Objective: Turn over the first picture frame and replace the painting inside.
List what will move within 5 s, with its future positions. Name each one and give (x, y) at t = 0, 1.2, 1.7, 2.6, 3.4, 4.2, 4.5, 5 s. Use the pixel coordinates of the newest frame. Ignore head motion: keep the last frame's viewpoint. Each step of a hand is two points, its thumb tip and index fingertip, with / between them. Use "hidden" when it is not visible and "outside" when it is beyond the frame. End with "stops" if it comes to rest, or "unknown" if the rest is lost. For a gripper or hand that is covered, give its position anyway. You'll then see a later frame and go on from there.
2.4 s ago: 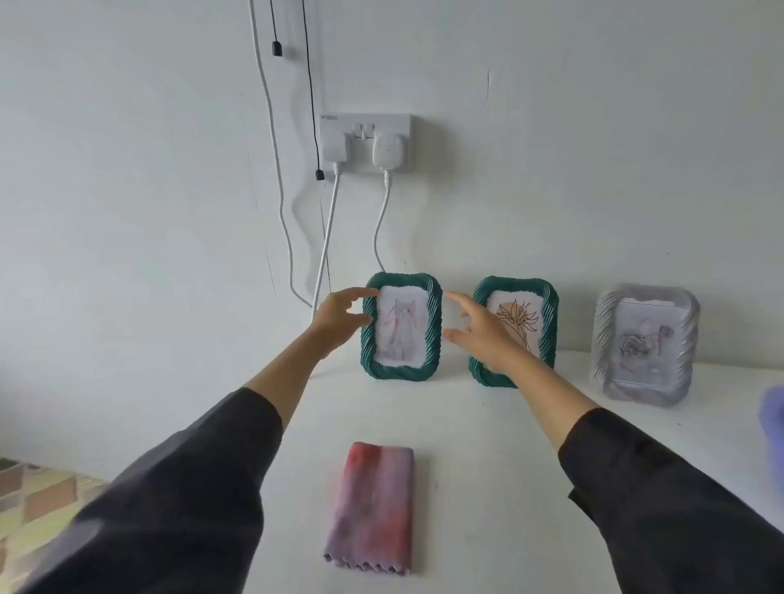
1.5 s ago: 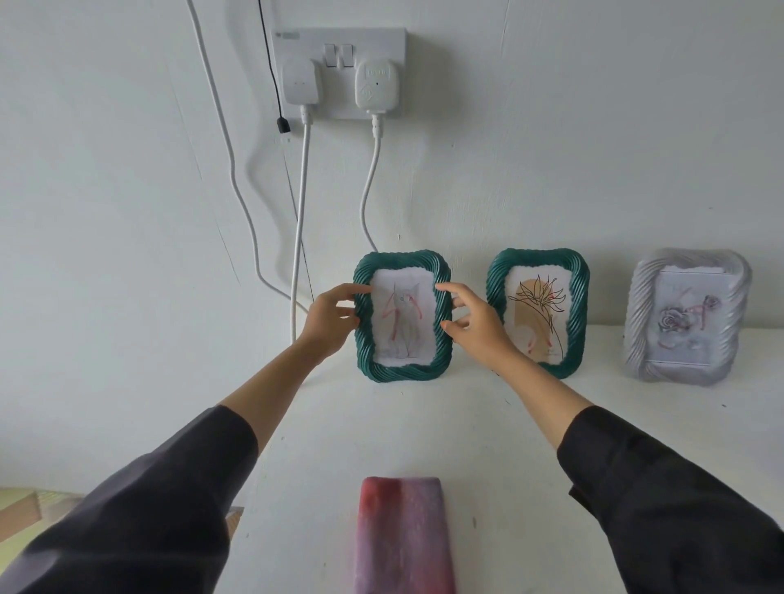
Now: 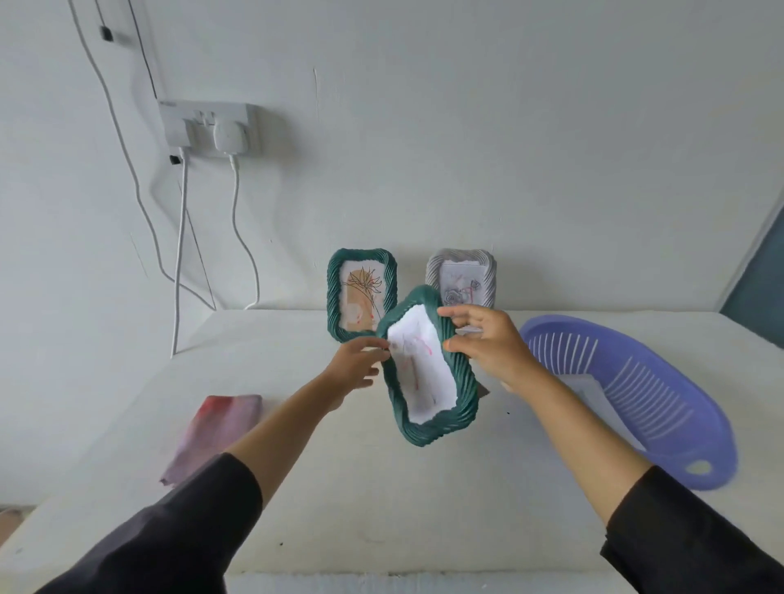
green woven picture frame: (426, 365) (384, 426) stops
left hand: (387, 354)/(393, 347) (339, 383)/(343, 370) (358, 377)/(360, 372) (361, 375)/(360, 371) (355, 399)/(354, 395) (348, 478)/(355, 462) (348, 475)/(358, 463) (350, 481)/(361, 467)
right hand: (444, 344)/(435, 310) (409, 386)/(403, 378) (415, 381)/(410, 381) (411, 380)/(410, 378) (421, 418)/(416, 410) (412, 488)/(416, 465) (408, 486)/(408, 472) (411, 486)/(415, 477)

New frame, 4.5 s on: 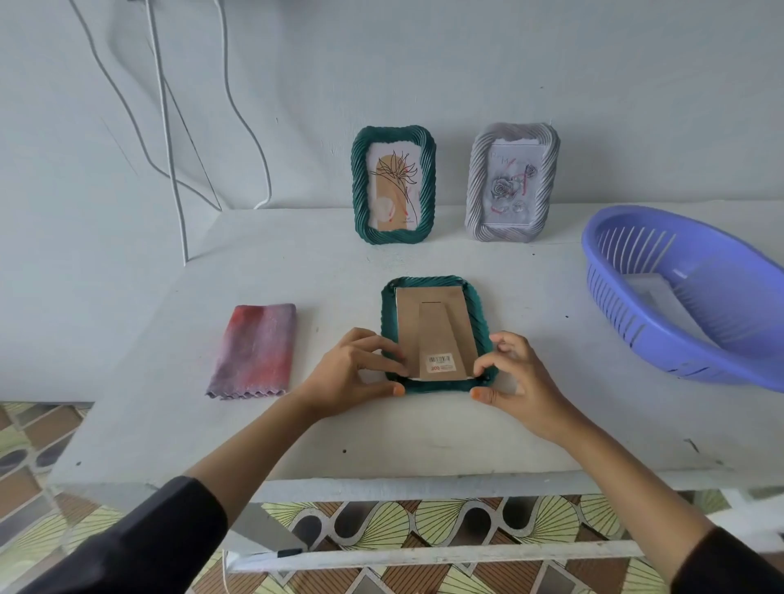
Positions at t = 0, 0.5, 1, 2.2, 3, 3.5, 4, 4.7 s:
brown cardboard frame backing: (435, 332) (435, 332) (435, 332) (435, 331) (397, 292) (337, 324) (340, 332) (340, 332)
left hand: (406, 385)/(411, 372) (409, 392)/(417, 377) (389, 326)/(395, 331) (392, 326)/(399, 342) (371, 287)/(376, 270) (307, 318)/(317, 301) (375, 305)/(371, 303) (410, 331)/(394, 316)
right hand: (466, 394)/(471, 382) (469, 393)/(473, 385) (481, 341)/(472, 325) (474, 343)/(468, 321) (478, 342)/(461, 321) stops

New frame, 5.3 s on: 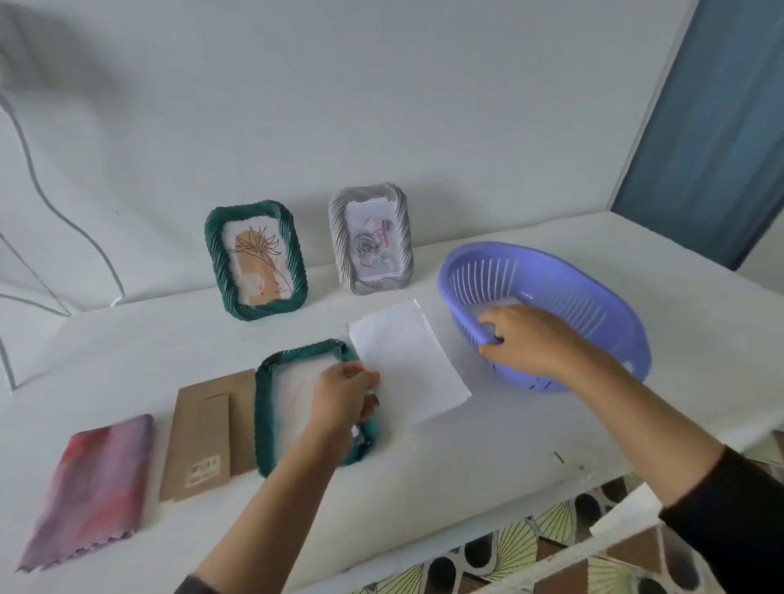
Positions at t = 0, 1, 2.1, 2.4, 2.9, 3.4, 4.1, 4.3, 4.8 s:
paper with faint pale sketch: (408, 363) (473, 368) stops
paper with grey picture: (500, 310) (589, 328) (568, 317) (610, 271) (391, 355) (274, 416) (254, 417) (254, 419) (236, 435)
left hand: (375, 380)/(373, 373) (450, 300)/(437, 296) (472, 301)/(460, 283) (503, 261)/(511, 275) (329, 351)/(348, 361) (283, 398)/(263, 383) (291, 406)/(274, 381) (293, 406)/(275, 381) (215, 422)/(196, 403)
right hand: (485, 338)/(483, 318) (497, 322)/(501, 319) (553, 310)/(567, 311) (536, 274)/(544, 283) (389, 347)/(396, 339) (345, 385)/(349, 374) (345, 383)/(342, 371) stops

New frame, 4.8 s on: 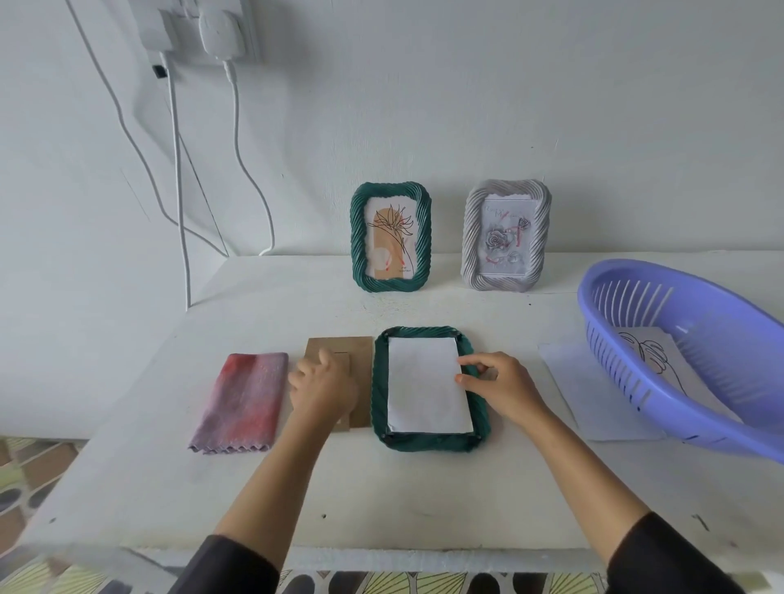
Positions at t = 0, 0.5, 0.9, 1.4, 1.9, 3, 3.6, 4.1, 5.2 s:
brown cardboard frame backing: (337, 382) (337, 384) (316, 329) (433, 374) (429, 375) (427, 384) stops
left hand: (337, 375)/(322, 354) (350, 390)/(306, 343) (321, 321)/(291, 290) (433, 372)/(425, 359) (428, 373)/(419, 364) (427, 382)/(403, 376) (393, 377)/(389, 384) (389, 420)/(385, 415) (393, 442)/(394, 426)
right hand: (456, 374)/(453, 358) (454, 373)/(451, 359) (457, 366)/(455, 348) (464, 369)/(463, 350) (456, 371)/(456, 353) (453, 370)/(460, 378) (457, 378)/(463, 362) (461, 423)/(466, 417) (460, 431)/(461, 423)

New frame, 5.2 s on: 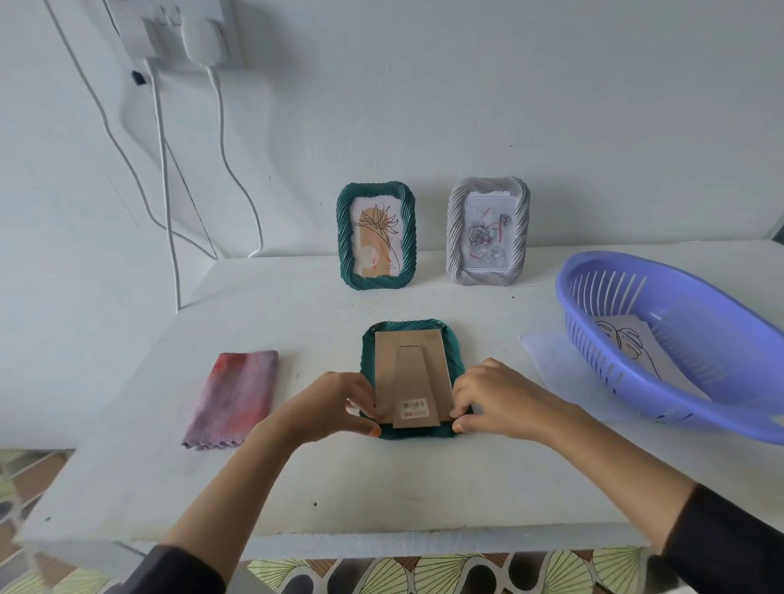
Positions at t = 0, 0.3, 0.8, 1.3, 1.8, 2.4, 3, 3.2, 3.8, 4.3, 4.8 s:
left hand: (381, 432)/(382, 416) (383, 430)/(383, 416) (381, 430)/(380, 421) (383, 427)/(380, 420) (381, 421)/(375, 418) (381, 333)/(380, 325) stops
right hand: (445, 418)/(446, 411) (444, 417)/(446, 413) (452, 415)/(464, 419) (453, 418)/(470, 424) (457, 417)/(470, 424) (446, 333)/(445, 325) (439, 330)/(438, 319) (438, 330)/(438, 320) (439, 332)/(436, 330) stops

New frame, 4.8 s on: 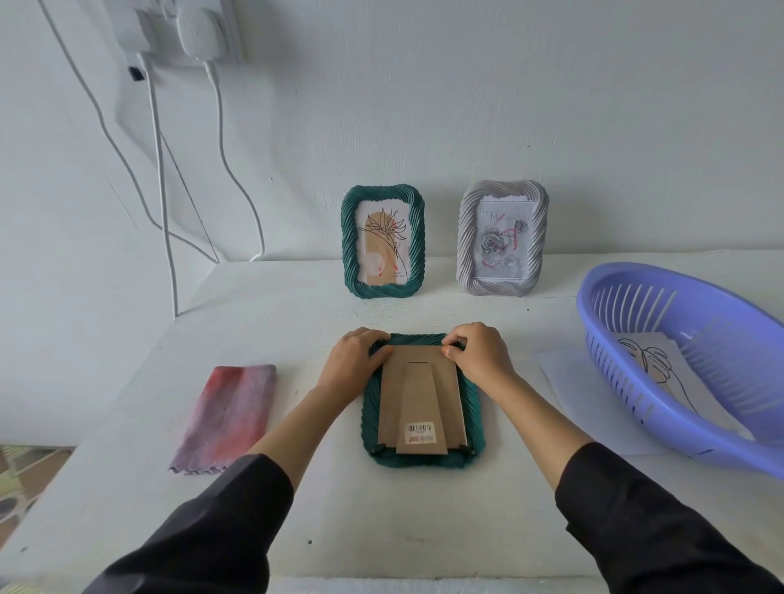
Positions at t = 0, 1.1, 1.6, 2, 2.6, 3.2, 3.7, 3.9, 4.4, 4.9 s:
green woven picture frame: (421, 399) (421, 399) (421, 399) (421, 399) (421, 399) (421, 399) (421, 399) (421, 399) (425, 400) (490, 383)
brown cardboard frame backing: (420, 398) (420, 398) (420, 398) (420, 398) (420, 398) (420, 398) (420, 398) (420, 398) (423, 399) (484, 383)
left hand: (387, 343)/(387, 333) (392, 342)/(392, 332) (394, 344)/(390, 330) (392, 344)/(386, 332) (388, 352)/(389, 338) (388, 351)/(388, 337) (372, 385)/(378, 373) (371, 386)/(384, 373) (372, 385)/(384, 373) (390, 354)/(394, 345)
right hand: (448, 347)/(444, 344) (448, 346)/(445, 346) (448, 345)/(446, 346) (447, 346)/(445, 346) (449, 346)/(444, 348) (451, 345)/(446, 347) (462, 385)/(459, 375) (459, 386)/(456, 380) (458, 387)/(458, 377) (517, 330)/(515, 326)

